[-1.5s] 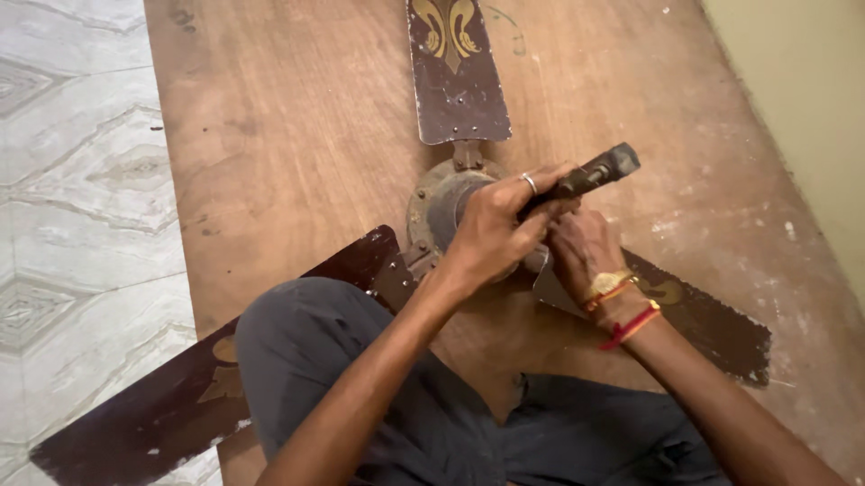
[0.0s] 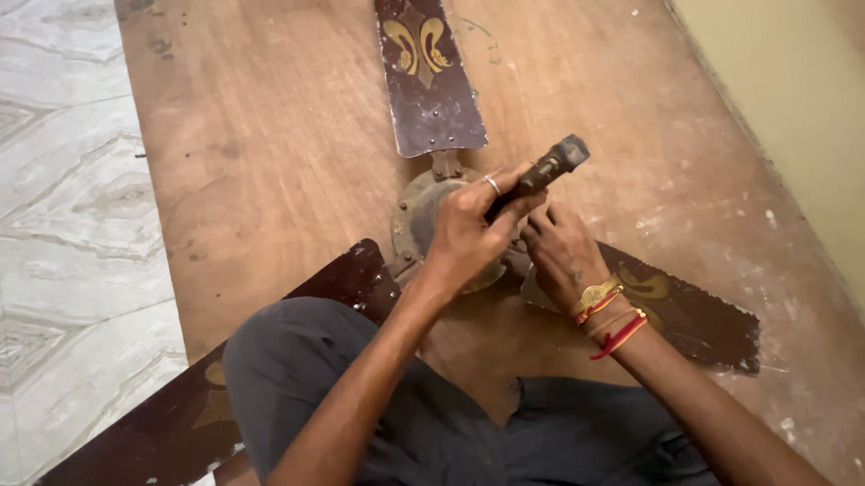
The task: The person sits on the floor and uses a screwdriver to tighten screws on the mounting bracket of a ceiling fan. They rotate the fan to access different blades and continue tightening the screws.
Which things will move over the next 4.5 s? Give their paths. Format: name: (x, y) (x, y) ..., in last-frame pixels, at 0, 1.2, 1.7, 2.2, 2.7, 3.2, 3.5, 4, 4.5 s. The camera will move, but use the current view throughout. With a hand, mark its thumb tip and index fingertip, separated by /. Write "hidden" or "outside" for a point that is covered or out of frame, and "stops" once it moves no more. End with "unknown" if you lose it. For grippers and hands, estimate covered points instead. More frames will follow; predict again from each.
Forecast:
ceiling fan motor with downrod and two blades: (453, 229) (453, 225) (461, 222) (504, 219) (514, 216) (518, 213) (512, 216) (512, 219) (504, 221)
left hand: (530, 200)/(529, 169) (528, 197)/(527, 167) (525, 189)/(533, 160) (538, 190)/(546, 173) (542, 189)/(552, 169) (550, 186)/(556, 169) (545, 187)/(551, 171) (546, 184)/(551, 167) (538, 188)/(544, 171)
right hand: (539, 249)/(527, 237) (546, 245)/(536, 242) (565, 285)/(563, 275) (552, 271)/(556, 264) (530, 228)/(537, 226) (551, 241)/(558, 231) (510, 312)/(514, 307) (517, 331)/(515, 319) (520, 248)/(522, 240)

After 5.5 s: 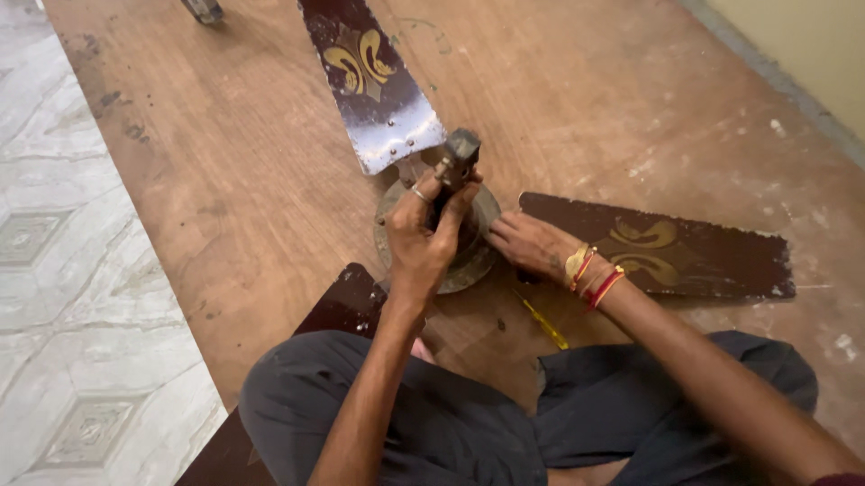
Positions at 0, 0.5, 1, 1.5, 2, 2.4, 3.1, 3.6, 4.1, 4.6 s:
small dark screw: hidden hidden hidden hidden hidden (495, 236) (502, 327) (512, 330) (516, 335) (501, 320)
right hand: (506, 252)/(497, 238) (492, 253)/(488, 241) (489, 241)/(498, 210) (487, 247)/(495, 220) (488, 246)/(494, 240) (493, 234)/(504, 224) (504, 330)/(508, 323) (519, 334)/(521, 322) (535, 341)/(525, 333) (506, 321)/(507, 310)

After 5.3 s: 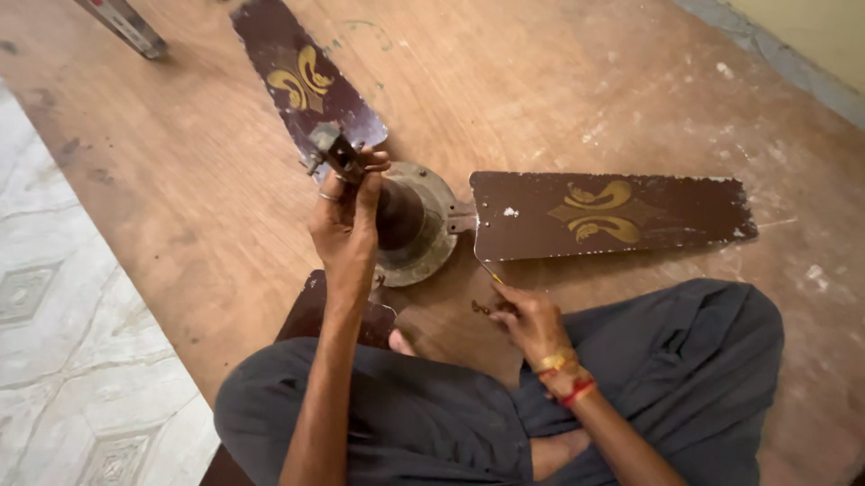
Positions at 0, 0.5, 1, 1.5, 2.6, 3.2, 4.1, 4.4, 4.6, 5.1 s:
brown fan blade with chipped paint: (608, 213) (608, 213) (618, 254) (620, 213) (637, 216) (637, 221) (643, 215) (634, 214) (627, 221) (616, 223)
small dark screw: (487, 312) (500, 336) (500, 336) hidden hidden hidden hidden hidden hidden hidden
left hand: (371, 177)/(367, 153) (375, 190)/(352, 151) (495, 438)/(490, 393) (526, 342)/(517, 314) (483, 253)/(497, 255) (475, 239)/(500, 247) stops
right hand: (496, 314)/(496, 286) (578, 281)/(591, 209) (601, 337)/(626, 286) (609, 282)/(605, 220) (583, 184)/(588, 178) (569, 189)/(577, 185) (568, 181)/(577, 176) (560, 186)/(569, 176) (557, 206)/(567, 193) (493, 318)/(487, 306)

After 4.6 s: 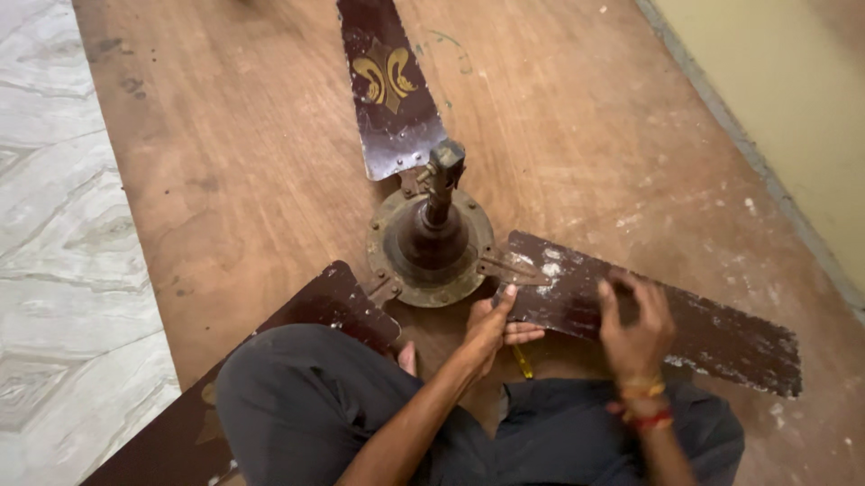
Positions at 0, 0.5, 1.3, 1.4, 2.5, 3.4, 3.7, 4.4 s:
left hand: (510, 284)/(525, 299) (509, 285)/(521, 297) (515, 289)/(527, 302) (511, 290)/(529, 303) (512, 291)/(531, 306) (517, 299)/(533, 309) (514, 292)/(535, 308) (520, 303)/(532, 309)
right hand: (605, 287)/(617, 278) (498, 363)/(496, 350) (553, 339)/(549, 323) (539, 295)/(537, 280) (500, 266)/(490, 247) (478, 243)/(508, 259) (484, 256)/(493, 237) (489, 247)/(509, 262)

